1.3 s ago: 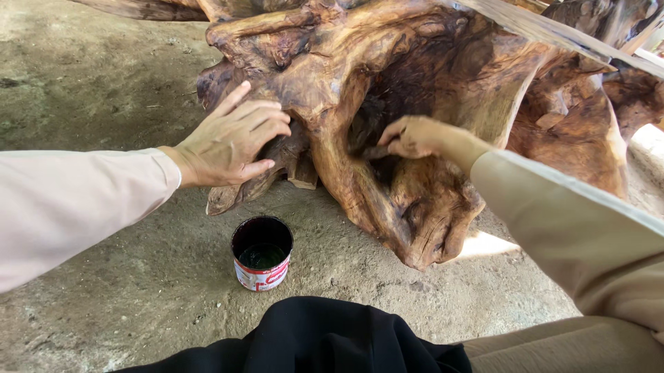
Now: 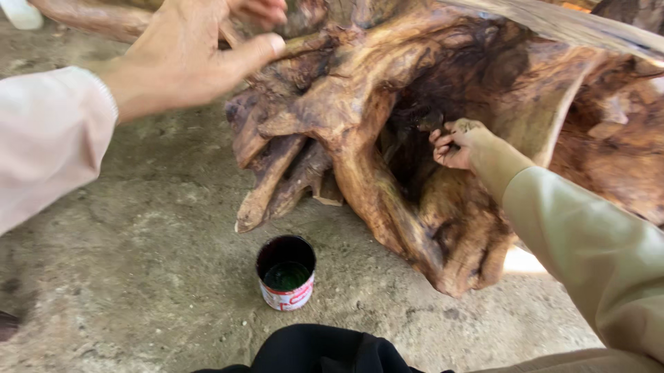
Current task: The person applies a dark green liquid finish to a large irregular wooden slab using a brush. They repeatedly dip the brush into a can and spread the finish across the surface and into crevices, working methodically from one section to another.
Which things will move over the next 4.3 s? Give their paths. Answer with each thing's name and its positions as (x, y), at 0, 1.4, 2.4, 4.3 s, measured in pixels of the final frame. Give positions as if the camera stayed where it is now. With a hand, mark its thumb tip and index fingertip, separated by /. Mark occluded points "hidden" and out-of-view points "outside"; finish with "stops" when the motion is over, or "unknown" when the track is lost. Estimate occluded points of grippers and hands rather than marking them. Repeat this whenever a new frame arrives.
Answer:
dark-stained paintbrush: (431, 123) (330, 239) (441, 310) (507, 194)
red and white can of finish: (286, 273) (285, 272) (409, 310) hidden
left hand: (270, 55)/(266, 19) (266, 315)/(258, 229) (387, 330)/(425, 279) (588, 38)/outside
right hand: (438, 125)/(437, 126) (360, 235)/(351, 234) (478, 301)/(475, 312) (534, 202)/(530, 203)

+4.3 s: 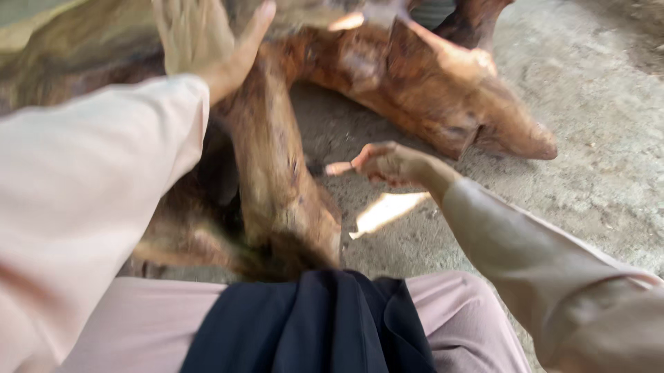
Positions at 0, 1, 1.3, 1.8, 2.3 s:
dark-stained paintbrush: (334, 169) (330, 192) (313, 161) (333, 178) (326, 158)
left hand: (270, 14)/outside (253, 20)/outside (258, 15)/outside (229, 33)/outside (218, 44)/(195, 2)
right hand: (359, 166)/(358, 166) (343, 173)/(341, 179) (340, 151)/(340, 157) (341, 163)/(352, 169) (342, 161)/(340, 164)

